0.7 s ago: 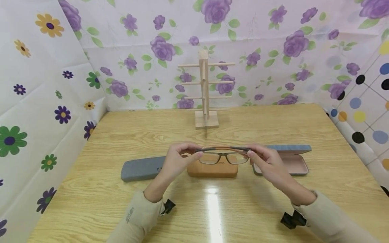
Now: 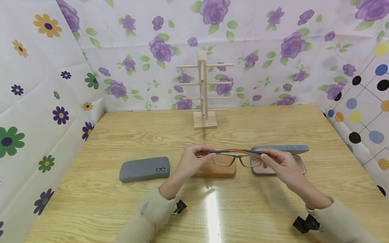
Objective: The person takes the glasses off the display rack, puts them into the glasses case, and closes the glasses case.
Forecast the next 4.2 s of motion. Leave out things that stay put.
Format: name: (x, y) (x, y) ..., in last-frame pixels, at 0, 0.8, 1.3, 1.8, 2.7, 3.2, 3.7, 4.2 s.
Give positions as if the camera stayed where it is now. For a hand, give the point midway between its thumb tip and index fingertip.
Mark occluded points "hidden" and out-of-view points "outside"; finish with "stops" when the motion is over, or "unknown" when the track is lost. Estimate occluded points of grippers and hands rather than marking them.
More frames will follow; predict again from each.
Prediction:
dark-framed glasses with orange temple tips: (237, 158) (254, 160) (265, 160) (274, 160) (279, 165) stops
left hand: (213, 152) (231, 155) (239, 156) (247, 156) (254, 160) (252, 161) (252, 144) (255, 147)
right hand: (255, 152) (272, 156) (281, 156) (288, 155) (294, 159) (293, 158) (302, 144) (297, 145)

